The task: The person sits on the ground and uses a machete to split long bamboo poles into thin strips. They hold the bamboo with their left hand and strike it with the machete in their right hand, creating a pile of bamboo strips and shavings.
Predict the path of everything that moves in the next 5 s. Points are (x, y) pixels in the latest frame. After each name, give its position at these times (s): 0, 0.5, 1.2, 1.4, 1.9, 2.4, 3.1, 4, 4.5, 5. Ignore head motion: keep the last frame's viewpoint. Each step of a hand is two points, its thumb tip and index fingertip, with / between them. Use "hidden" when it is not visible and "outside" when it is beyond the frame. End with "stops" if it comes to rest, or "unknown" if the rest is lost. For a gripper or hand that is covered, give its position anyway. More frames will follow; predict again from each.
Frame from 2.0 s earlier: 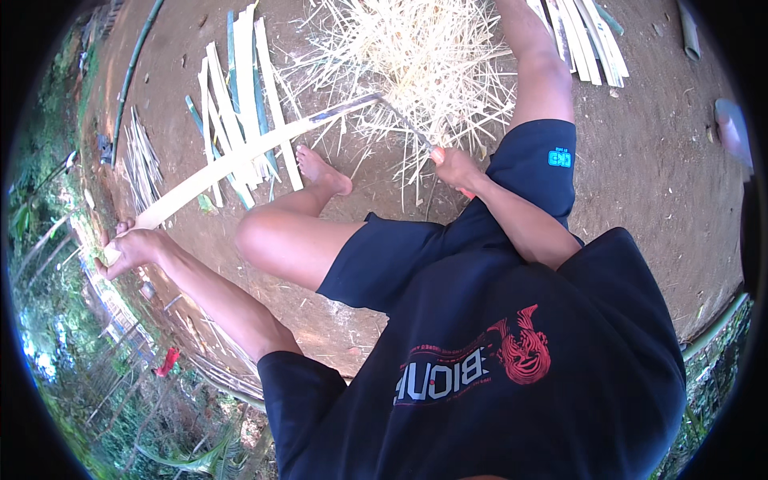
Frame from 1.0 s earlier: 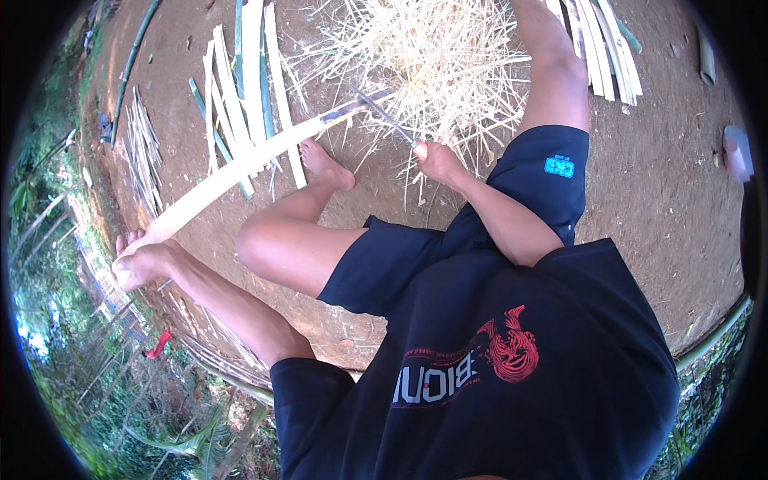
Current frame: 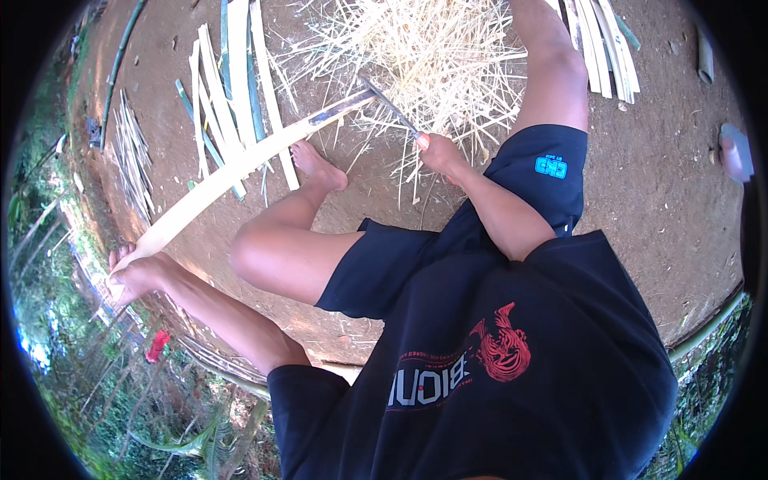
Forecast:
wide bamboo slat with dark inner patch: (250, 161) (244, 158) (202, 187) (179, 214) (209, 51) (355, 55) (360, 75) (243, 88) (203, 109) (167, 182)
machete with orange handle: (400, 116) (400, 117) (386, 123) (386, 123) (386, 123) (386, 123) (386, 123) (415, 116) (409, 113) (427, 130)
left hand: (111, 280)/(112, 279) (109, 278)/(111, 266) (62, 356)/(56, 340) unknown
right hand: (420, 155)/(420, 146) (428, 155)/(430, 146) (383, 132)/(396, 94) (365, 140)/(373, 101) (379, 149)/(379, 153) (403, 138)/(399, 136) (377, 129)/(372, 132) (433, 131)/(446, 122) (426, 142)/(440, 130) (423, 143)/(426, 148)

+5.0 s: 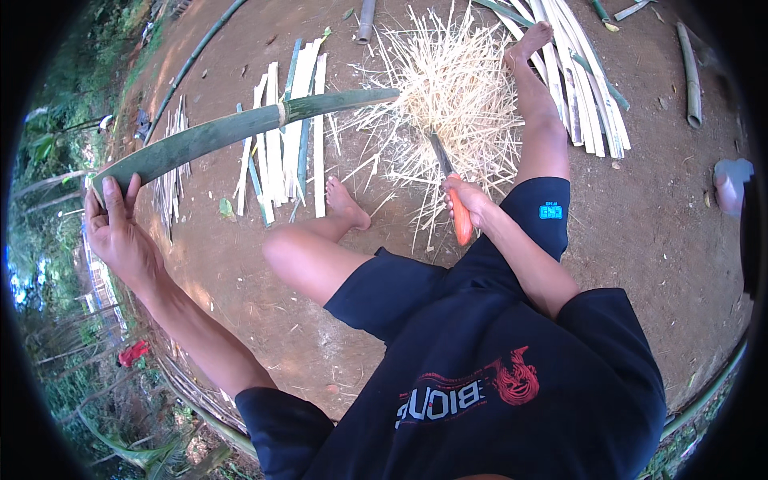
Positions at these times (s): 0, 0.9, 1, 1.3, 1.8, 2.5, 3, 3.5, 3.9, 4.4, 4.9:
wide bamboo slat with dark inner patch: (262, 119) (312, 104) (319, 103) (319, 103) (317, 97) (313, 108) (318, 119) (322, 120) (322, 119) (330, 115) (321, 115)
machete with orange handle: (448, 170) (375, 131) (344, 130) (374, 123) (368, 124) (464, 138) (400, 131) (354, 143) (365, 145) (412, 136) (450, 139)
left hand: (108, 180)/(112, 168) (175, 127)/(181, 115) (175, 128)/(181, 115) (173, 131)/(176, 119) (166, 122)/(170, 113) (162, 136)/(166, 128) (151, 143)/(167, 158) (164, 149)/(177, 164) (163, 144)/(175, 163) (158, 140)/(171, 156) (146, 126)/(162, 141)
right hand: (443, 183)/(445, 189) (413, 197)/(420, 177) (404, 189)/(407, 171) (419, 174)/(420, 161) (429, 173)/(431, 164) (475, 163)/(477, 160) (431, 178)/(431, 168) (414, 191)/(413, 178) (424, 193)/(424, 179) (444, 178)/(444, 169) (470, 170)/(473, 165)

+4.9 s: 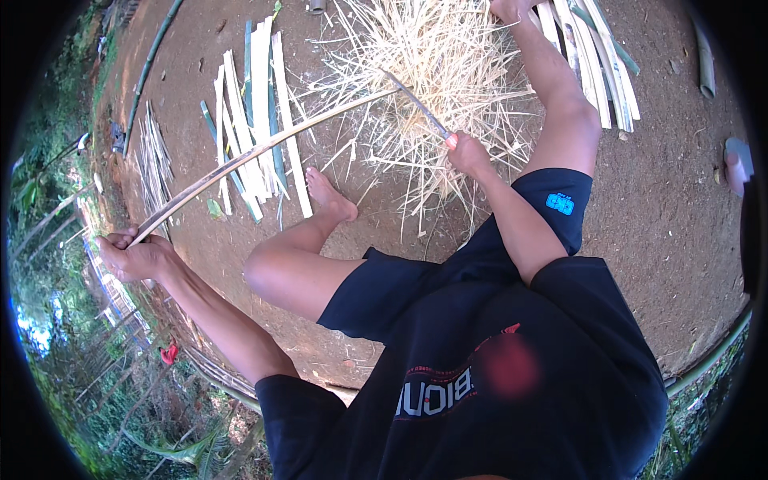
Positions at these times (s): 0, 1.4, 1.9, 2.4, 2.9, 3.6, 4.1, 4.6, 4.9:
wide bamboo slat with dark inner patch: (270, 143) (253, 176) (250, 195) (259, 222) (259, 225) (263, 231) (265, 224) (272, 220) (278, 207)
machete with orange handle: (430, 118) (424, 121) (309, 177) (288, 203) (316, 181) (318, 188) (320, 193) (335, 179) (376, 146)
left hand: (100, 237)/(120, 242) (112, 299)/(120, 256) (115, 317)/(121, 270) (136, 348)/(147, 309) (142, 344)/(154, 311) (143, 352)/(160, 316) (147, 356)/(167, 324) (146, 361)/(167, 327) (142, 351)/(164, 322)
right hand: (457, 150)/(459, 143) (433, 168)/(438, 165) (363, 231)/(378, 214) (362, 247)/(364, 226) (378, 236)/(382, 219) (388, 230)/(389, 214) (392, 233)/(394, 219) (406, 217)/(406, 203) (421, 189)/(420, 175)

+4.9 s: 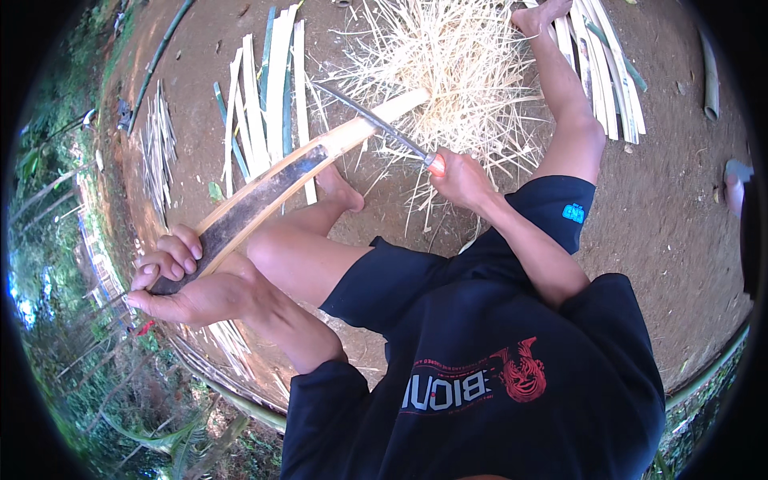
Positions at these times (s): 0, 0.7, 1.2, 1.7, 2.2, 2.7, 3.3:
wide bamboo slat with dark inner patch: (302, 163) (289, 156) (302, 169) (296, 173) (298, 163) (301, 153) (287, 161)
machete with orange handle: (394, 132) (457, 122) (316, 203) (348, 170) (356, 168) (372, 148) (453, 122)
left hand: (124, 309)/(154, 276) (121, 293)/(130, 258) (139, 301)/(168, 303) (142, 297)/(169, 300) (137, 295)/(159, 294) (134, 281)/(151, 280) (136, 265)/(146, 265)
right hand: (435, 178)/(435, 165) (463, 152)/(470, 156) (400, 230)/(402, 214) (412, 216)/(416, 203) (421, 209)/(423, 196) (432, 185)/(433, 174) (466, 150)/(472, 147)

